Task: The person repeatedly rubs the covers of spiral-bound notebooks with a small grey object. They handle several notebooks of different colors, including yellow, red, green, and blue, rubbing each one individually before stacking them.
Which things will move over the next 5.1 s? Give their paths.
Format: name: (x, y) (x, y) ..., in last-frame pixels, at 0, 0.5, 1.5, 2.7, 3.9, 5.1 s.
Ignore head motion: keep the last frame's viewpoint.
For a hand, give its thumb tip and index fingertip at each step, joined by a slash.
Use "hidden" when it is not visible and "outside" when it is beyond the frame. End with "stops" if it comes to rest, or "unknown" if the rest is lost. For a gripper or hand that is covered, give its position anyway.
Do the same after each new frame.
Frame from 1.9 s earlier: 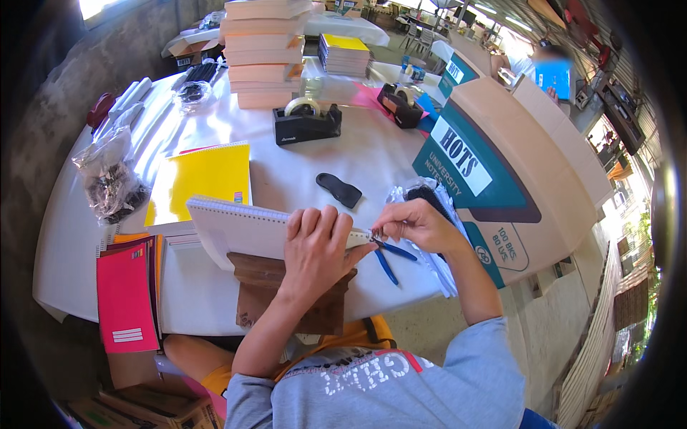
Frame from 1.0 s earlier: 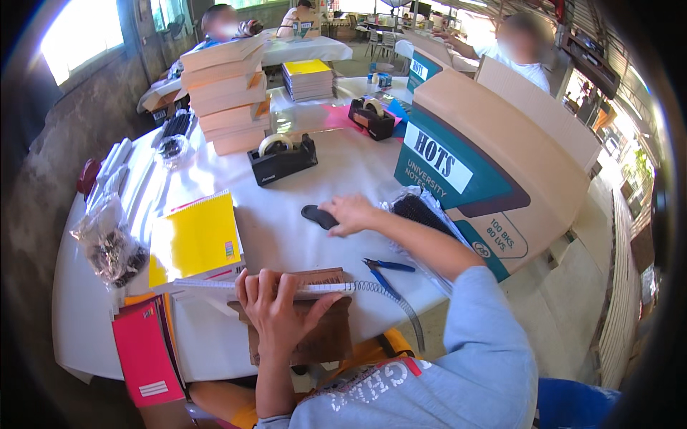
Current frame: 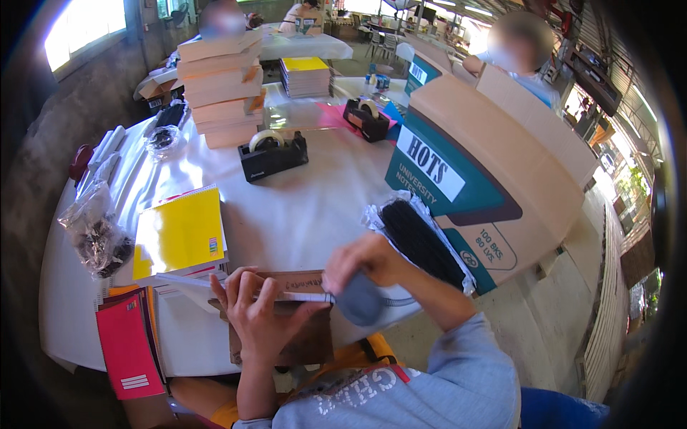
white notebook: (238, 292) (245, 298) (249, 291) (259, 294) (228, 271) (251, 283)
dark grey rubber pad: (359, 298) (340, 282) (294, 274) (228, 310) (328, 204) (328, 204)
blue-handled pliers: (366, 283) (366, 283) (366, 283) (366, 283) (366, 283) (333, 341)
black spiral coil: (395, 302) (367, 310) (346, 299) (307, 292) (231, 236) (306, 273)
left hand: (318, 299)/(277, 293) (314, 310)/(279, 303) (310, 302)/(257, 256) (229, 281)/(183, 268) (111, 271)/(115, 264) (286, 338)/(295, 311)
right hand: (345, 287)/(338, 288) (337, 277)/(327, 271) (308, 265)/(295, 263) (229, 276)/(211, 273) (332, 254)/(334, 215) (327, 352)/(317, 330)

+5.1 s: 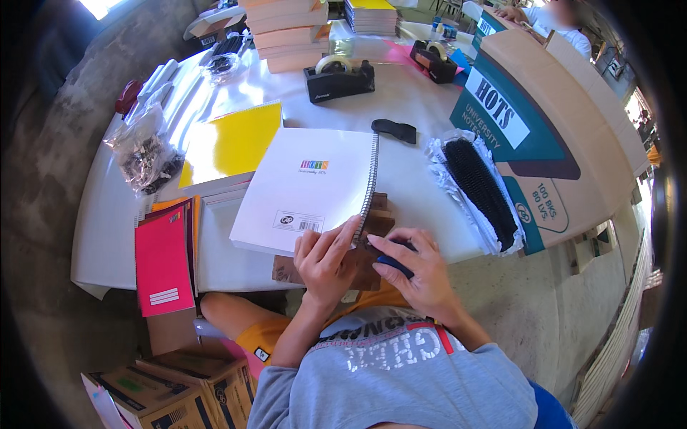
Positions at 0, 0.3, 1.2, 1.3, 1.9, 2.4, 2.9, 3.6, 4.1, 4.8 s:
white notebook: (309, 191) (310, 188) (159, 252) (153, 252) stops
yellow notebook: (230, 145) (230, 145) (230, 145) (230, 145) (252, 138) (256, 132) (269, 119) (331, 273) (309, 120) (318, 197)
blue-handled pliers: (389, 256) (388, 282) (427, 209) stops
black spiral coil: (371, 180) (373, 177) (132, 262) (125, 256) (129, 269) stops
left hand: (338, 250)/(354, 218) (353, 247)/(361, 224) (145, 297)/(130, 305) (138, 254)/(123, 260) (220, 157)/(200, 156) (215, 163)/(207, 158) (202, 151)/(195, 129) (288, 281)/(282, 264) (267, 193)/(244, 163) (267, 230)/(256, 210)
right hand: (379, 268)/(374, 242) (397, 266)/(367, 259) (325, 107)/(334, 103) (297, 102)/(311, 111) (290, 116)/(285, 122) (298, 108)/(305, 104) (352, 81)/(363, 60) (377, 272)/(383, 256) (368, 148)/(376, 118) (426, 183)/(424, 160)

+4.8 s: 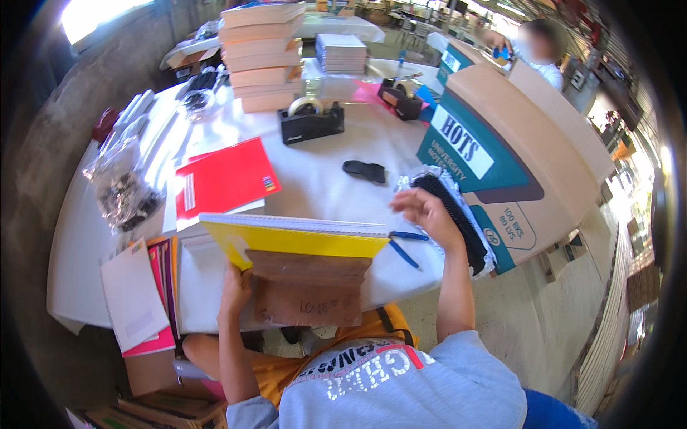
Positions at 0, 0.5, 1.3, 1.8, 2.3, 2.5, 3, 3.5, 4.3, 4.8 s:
yellow notebook: (295, 238) (296, 231) (284, 235) (285, 231) (279, 238) (286, 237) (291, 249) (289, 248) (286, 240) (289, 238)
dark grey rubber pad: (365, 172) (365, 172) (365, 172) (365, 172) (365, 172) (363, 170) (368, 167) (423, 236) (446, 205) (365, 223)
black spiral coil: hidden hidden (406, 214) (405, 224) (398, 231) (425, 240) (416, 248) (390, 246) (404, 239) (408, 238)
left hand: (246, 270)/(235, 251) (376, 247)/(338, 210) (379, 237)/(351, 223) (379, 239)/(355, 223) (370, 239)/(331, 232) (364, 245)/(330, 236) (359, 257)/(321, 247) (358, 257)/(322, 252) (371, 246)/(343, 246) (371, 252)/(329, 207)
right hand: (399, 221)/(396, 200) (434, 194)/(434, 190) (400, 224)/(391, 208) (396, 235)/(387, 221) (408, 240)/(387, 225) (380, 182)/(368, 175) (373, 187)/(364, 174) (406, 238)/(393, 237) (384, 223)/(380, 221) (363, 217)/(357, 214)

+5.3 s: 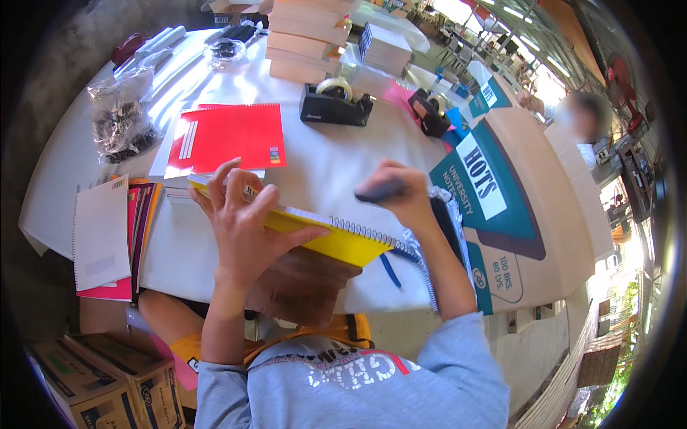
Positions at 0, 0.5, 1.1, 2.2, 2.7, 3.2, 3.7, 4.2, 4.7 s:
yellow notebook: (295, 227) (290, 228) (313, 225) (282, 237) (275, 244) (279, 247) (274, 231) (244, 148) (272, 221)
dark grey rubber pad: (381, 192) (377, 233) (357, 184) (260, 184) (230, 191) (204, 229) (328, 125) (381, 179) (381, 179)
blue-handled pliers: (392, 264) (392, 264) (392, 264) (392, 264) (392, 264) (392, 264) (392, 264) (392, 264) (383, 245)
black spiral coil: (397, 245) (411, 263) (379, 231) (315, 245) (304, 260) (298, 256) (295, 235) (262, 148) (340, 241)
left hand: (315, 230)/(272, 206) (311, 232)/(268, 207) (308, 215)/(265, 179) (261, 224)/(208, 184) (251, 238)/(188, 189) (235, 233)/(187, 188) (207, 196)/(207, 194) (102, 321)/(75, 254) (323, 288)/(315, 275)
right hand: (367, 200)/(361, 190) (347, 215)/(339, 204) (340, 190)/(332, 179) (285, 177)/(270, 172) (263, 180)/(247, 171) (222, 212)/(208, 208) (347, 142)/(336, 123) (356, 282)/(381, 251) (387, 253)/(400, 233)

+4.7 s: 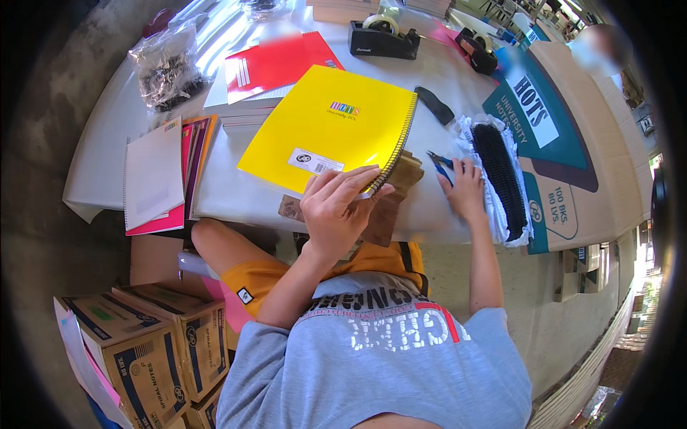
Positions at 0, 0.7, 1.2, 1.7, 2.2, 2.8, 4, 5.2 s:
yellow notebook: (331, 131) (332, 133) (333, 127) (148, 164) (154, 184) stops
red notebook: (277, 62) (277, 62) (277, 62) (277, 62) (277, 62) (288, 77) (360, 113) (336, 119)
blue-handled pliers: (441, 165) (441, 210) (401, 230) (448, 145) (432, 161) stops
black spiral coil: (399, 145) (403, 126) (401, 122) (102, 179) (124, 194) stops
left hand: (384, 187)/(376, 170) (372, 194)/(397, 168) (363, 196)/(378, 177) (113, 230)/(109, 228) (186, 98)/(160, 98) (242, 81)/(234, 85) (285, 164)/(276, 137) (436, 153)/(412, 106)
right hand: (444, 178)/(457, 160) (418, 228)/(424, 193) (403, 240)/(386, 224) (442, 153)/(451, 136) (357, 34)/(366, 45) (340, 68)/(332, 69) (439, 157)/(449, 134) (463, 149)/(472, 148)

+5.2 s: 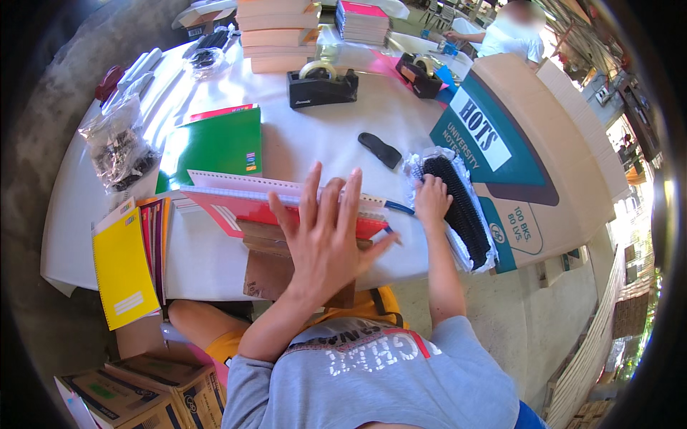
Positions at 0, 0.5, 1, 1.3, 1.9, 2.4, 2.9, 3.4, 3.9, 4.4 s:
dark grey rubber pad: (380, 150) (380, 150) (380, 150) (380, 150) (380, 150) (374, 142) (443, 209) (418, 230) (383, 203) (384, 163)
black spiral coil: hidden (431, 174) (411, 203) (408, 206) (401, 216) (412, 210) (397, 221) (446, 258) (420, 232) (382, 208)
left hand: (382, 222)/(350, 183) (373, 207)/(352, 195) (379, 214)/(356, 201) (379, 213)/(357, 201) (360, 221)/(320, 204) (372, 224)/(339, 195) (365, 227)/(329, 217) (361, 235)/(328, 226) (372, 230)/(339, 184) (344, 212)/(293, 170)
right hand: (415, 185)/(425, 182) (434, 158)/(422, 143) (400, 210)/(393, 194) (396, 212)/(392, 198) (401, 218)/(380, 211) (382, 156)/(384, 145) (395, 215)/(386, 205) (394, 232)/(386, 227) (378, 202)/(374, 195) (371, 176)/(361, 169)

